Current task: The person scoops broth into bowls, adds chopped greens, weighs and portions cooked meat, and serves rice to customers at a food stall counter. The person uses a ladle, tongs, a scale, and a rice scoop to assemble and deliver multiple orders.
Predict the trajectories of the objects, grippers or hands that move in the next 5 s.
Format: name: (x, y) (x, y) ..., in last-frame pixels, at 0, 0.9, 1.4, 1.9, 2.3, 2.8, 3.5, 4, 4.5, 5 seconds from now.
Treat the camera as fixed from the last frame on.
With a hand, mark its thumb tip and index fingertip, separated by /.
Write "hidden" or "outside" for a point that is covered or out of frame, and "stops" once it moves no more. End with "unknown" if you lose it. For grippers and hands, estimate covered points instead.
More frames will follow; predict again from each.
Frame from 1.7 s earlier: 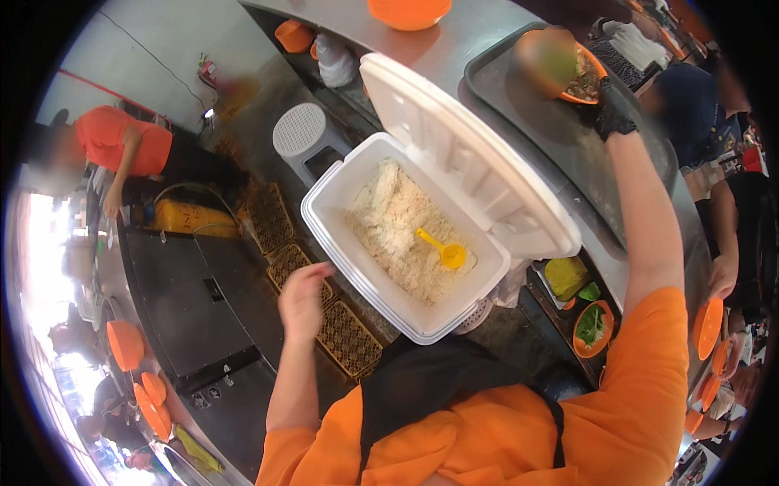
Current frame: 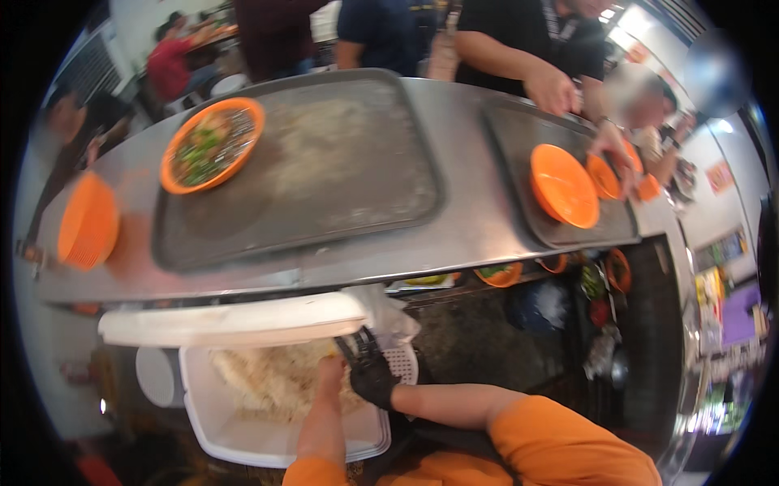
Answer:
yellow rice scoop: hidden (310, 413) (316, 431) (542, 169) (518, 214) (286, 352) (353, 385) (328, 411) (293, 446) (560, 344)
left hand: (340, 357)/(343, 362) (316, 401)/(318, 402) (314, 434)/(317, 431) (529, 194)/(517, 158) (480, 295)/(479, 234) (295, 363)/(276, 349) (354, 401)/(350, 394) (319, 419)/(314, 423) (282, 446)/(282, 439) (542, 374)/(526, 369)
right hand: (356, 366)/(338, 336) (359, 394)/(350, 348) (383, 418)/(400, 350) (554, 237)/(603, 203) (554, 272)/(574, 225) (389, 405)/(361, 354) (378, 411)/(354, 343) (370, 414)/(345, 357) (658, 222)/(671, 210) (630, 192)/(645, 179)

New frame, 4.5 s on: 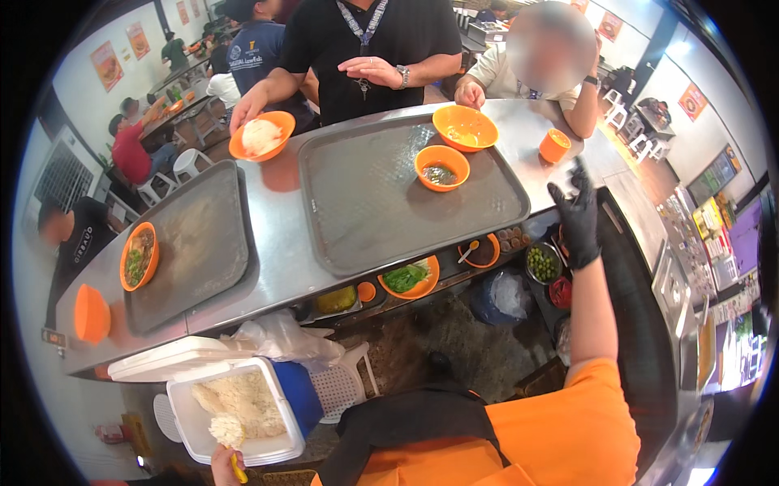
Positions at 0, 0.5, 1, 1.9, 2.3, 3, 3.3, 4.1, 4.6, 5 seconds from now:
yellow rice scoop: (231, 445) (287, 381) (410, 128) (230, 436) (238, 433) (240, 429) (240, 426) (247, 417) hidden hidden
stack of small orange sauce cups: (555, 146) (549, 143) (549, 144) (394, 314) (379, 290) (370, 289) (368, 291) hidden hidden hidden
left hand: (228, 447)/(230, 442) (302, 391)/(305, 386) (437, 133)/(438, 142) (255, 448)/(228, 445) (256, 448)/(233, 442) (259, 437)/(238, 434) (259, 432)/(236, 433) (262, 437)/(259, 442) (273, 434)/(268, 439) (278, 440)/(274, 445)
right hand: (550, 187)/(574, 162) (537, 158)/(553, 135) (539, 157)/(550, 141) (392, 330)/(398, 312) (382, 294)/(384, 287) (364, 296)/(372, 282) (367, 298)/(372, 283) (467, 358)/(465, 344) (483, 342)/(478, 334) (484, 337)/(476, 333)

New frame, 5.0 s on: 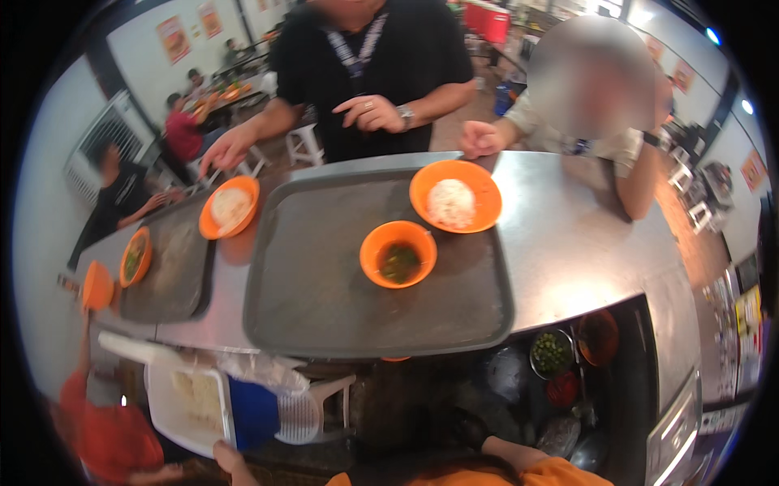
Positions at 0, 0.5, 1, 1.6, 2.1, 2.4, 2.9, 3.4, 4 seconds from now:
small orange broth bowl: (398, 254) (398, 254) (399, 247) outside hidden hidden hidden hidden hidden
left hand: (224, 439)/(221, 441) (303, 438)/(281, 427) (377, 251)/(386, 234) unknown
right hand: (454, 417)/(448, 410) (456, 266)/(446, 251) (433, 240)/(422, 230) (224, 485)/(216, 463) unknown

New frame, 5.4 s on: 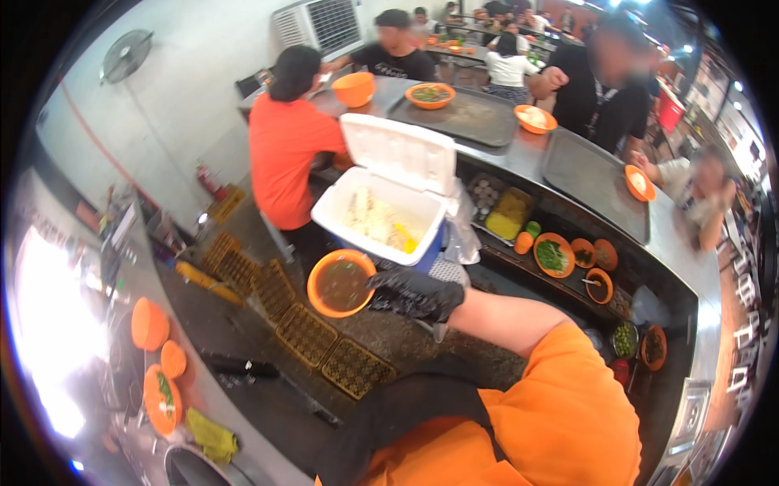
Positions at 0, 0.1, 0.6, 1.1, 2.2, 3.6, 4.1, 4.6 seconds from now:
small orange broth bowl: (342, 283) (404, 238) (582, 177) (602, 181) hidden hidden hidden hidden
large orange bowl: (145, 323) (145, 323) (145, 323) (145, 323) (158, 313) (193, 467) (192, 467) (186, 453)
left hand: (196, 458)/(197, 455) (206, 441)/(206, 439) (215, 441)/(216, 442) outside outside unknown
right hand: (369, 281)/(356, 271) (432, 239)/(418, 228) (594, 183)/(588, 182) (589, 178)/(586, 177) (165, 288)/(163, 282) (190, 447)/(189, 452) (192, 447)/(189, 450) (188, 430)/(185, 435)

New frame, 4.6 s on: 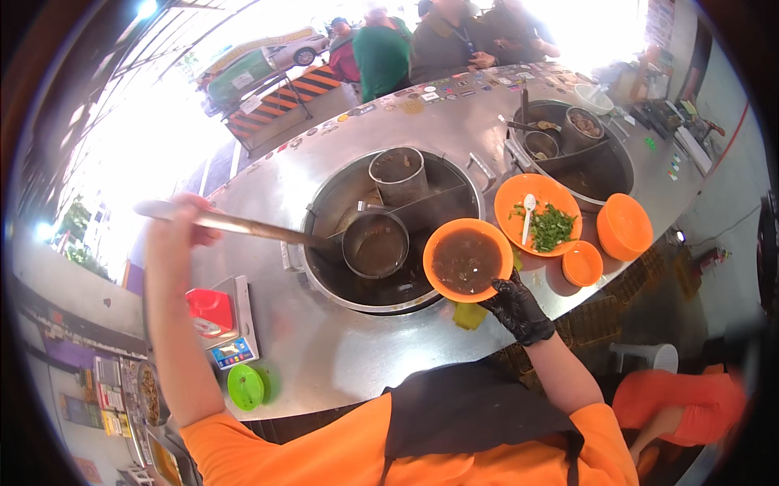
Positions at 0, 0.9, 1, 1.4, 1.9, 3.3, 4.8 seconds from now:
large orange bowl: (467, 260) (545, 483) outside outside outside hidden hidden
left hand: (195, 207)/(209, 205) (437, 300)/(431, 283) (442, 306)/(438, 285) (427, 315)/(414, 284) (444, 353)/(437, 320) (366, 270)/(371, 244) (610, 201)/(606, 190)
right hand: (497, 282)/(492, 254) outside/(550, 476) outside outside outside outside (641, 233)/(647, 232)

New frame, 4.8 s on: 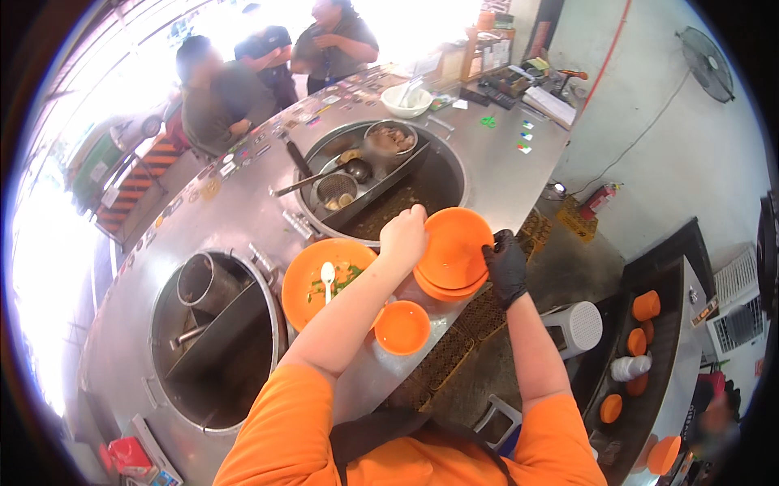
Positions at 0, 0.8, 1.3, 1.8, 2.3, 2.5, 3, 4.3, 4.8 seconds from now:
empty orange bowl: (454, 247) (473, 225) (283, 286) (219, 477) stops
empty orange bowl: (452, 262) (475, 240) (304, 305) (241, 478) (229, 478) stops
handful of cooked meat pieces: hidden hidden hidden hidden hidden hidden outside (166, 485) outside
left hand: (427, 232)/(419, 221) (469, 237)/(469, 210) (313, 316)/(292, 304) (213, 476)/(215, 468) outside outside outside unknown
right hand: (484, 247)/(493, 242) (495, 230)/(502, 223) (406, 248)/(402, 227) (276, 427)/(258, 410) (289, 415)/(289, 395) (186, 464)/(173, 449) outside outside outside

